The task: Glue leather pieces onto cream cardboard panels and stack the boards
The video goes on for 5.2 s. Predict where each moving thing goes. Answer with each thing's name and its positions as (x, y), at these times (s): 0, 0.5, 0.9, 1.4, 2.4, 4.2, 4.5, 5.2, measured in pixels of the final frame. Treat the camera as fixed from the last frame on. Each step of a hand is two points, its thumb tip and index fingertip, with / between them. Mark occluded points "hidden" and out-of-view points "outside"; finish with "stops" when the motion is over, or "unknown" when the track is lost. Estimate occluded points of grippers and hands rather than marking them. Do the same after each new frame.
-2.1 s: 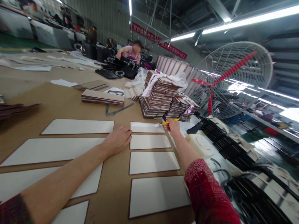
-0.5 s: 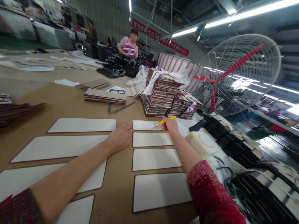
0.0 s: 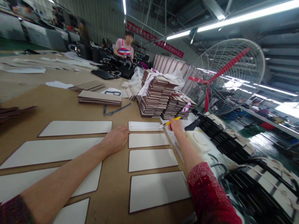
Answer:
yellow-handled glue brush: (170, 123) (144, 119) (150, 117) (154, 118) (152, 126) (164, 131) (151, 134) (162, 135)
left hand: (128, 135)/(130, 134) (128, 135)/(130, 134) (128, 135)/(130, 134) (128, 135)/(130, 134) (126, 146)/(130, 149) (127, 148)/(128, 151) unknown
right hand: (169, 117)/(169, 122) (145, 114)/(143, 117) (149, 113)/(148, 116) (153, 113)/(152, 117) (155, 120)/(151, 124) (165, 126)/(163, 130) (152, 128)/(150, 132) (161, 131)/(161, 135)

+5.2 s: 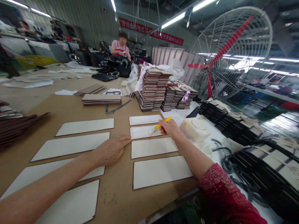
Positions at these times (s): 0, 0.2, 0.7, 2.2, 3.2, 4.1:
yellow-handled glue brush: (161, 125) (168, 125) (176, 122) (180, 137) (152, 146) (189, 143)
left hand: (122, 147)/(132, 140) (122, 146)/(131, 140) (120, 148)/(132, 142) (120, 168)/(135, 160) (116, 175)/(133, 161) (115, 175)/(133, 162)
right hand: (159, 121)/(159, 125) (167, 121)/(167, 126) (174, 119)/(173, 122) (178, 134)/(178, 138) (152, 142)/(151, 144) (187, 140)/(186, 143)

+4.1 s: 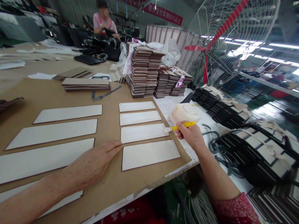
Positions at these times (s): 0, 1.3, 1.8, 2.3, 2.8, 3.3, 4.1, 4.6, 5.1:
yellow-handled glue brush: (179, 127) (161, 145) (187, 143) (173, 148) (149, 158) (179, 153) (177, 135) (76, 98) (54, 100)
left hand: (105, 159)/(123, 147) (101, 184)/(124, 167) (100, 183)/(123, 168) (101, 185)/(124, 169) (101, 186)/(124, 170) (100, 186)/(123, 171) (93, 184)/(112, 166) (5, 131)/(32, 123) (21, 126)/(42, 121)
right hand: (177, 124)/(176, 127) (159, 140)/(159, 144) (185, 138)/(184, 142) (173, 143)/(171, 145) (148, 152)/(147, 157) (176, 148)/(175, 151) (176, 131)/(175, 131) (71, 94)/(76, 97) (52, 96)/(51, 98)

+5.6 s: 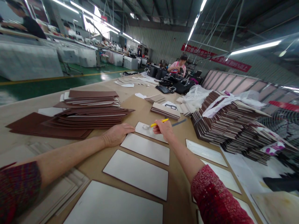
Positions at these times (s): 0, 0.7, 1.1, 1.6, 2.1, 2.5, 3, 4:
yellow-handled glue brush: (156, 124) (177, 132) (181, 129) (150, 125) (161, 128) (177, 134) (183, 135) (163, 137)
left hand: (127, 132)/(136, 132) (127, 133)/(135, 132) (127, 132)/(135, 131) (128, 132)/(135, 132) (127, 132)/(134, 132) (127, 132)/(134, 132) (126, 133)/(134, 132) (111, 142)/(124, 143)
right hand: (156, 122)/(154, 124) (176, 129)/(175, 131) (180, 127)/(179, 128) (150, 122)/(148, 124) (160, 126)/(159, 129) (176, 132)/(175, 134) (182, 131)/(180, 133) (164, 134)/(162, 135)

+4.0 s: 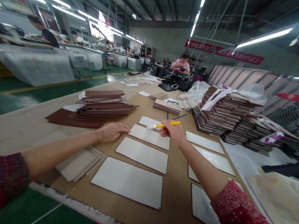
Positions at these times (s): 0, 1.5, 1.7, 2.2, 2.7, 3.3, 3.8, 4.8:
yellow-handled glue brush: (163, 125) (177, 134) (179, 130) (144, 128) (156, 132) (179, 138) (165, 135) (177, 136)
right hand: (164, 122)/(162, 123) (175, 131)/(175, 134) (176, 127)/(176, 130) (143, 125)/(142, 127) (155, 131)/(154, 132) (177, 135)/(176, 137) (165, 134)/(164, 137) (176, 134)/(175, 135)

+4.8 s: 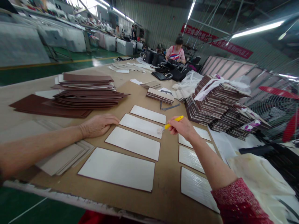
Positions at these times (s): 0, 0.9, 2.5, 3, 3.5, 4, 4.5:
yellow-handled glue brush: (170, 124) (145, 127) (174, 137) (212, 126) (195, 122) (196, 123) (201, 126)
left hand: (109, 125)/(120, 125) (97, 130)/(110, 133) (97, 139)/(109, 142) (149, 125)/(155, 128) (170, 128)/(179, 130) stops
right hand: (169, 123)/(168, 124) (142, 123)/(141, 125) (173, 133)/(172, 136) (214, 123)/(213, 124) (198, 117)/(196, 121) (197, 117)/(195, 121) (201, 121)/(200, 124)

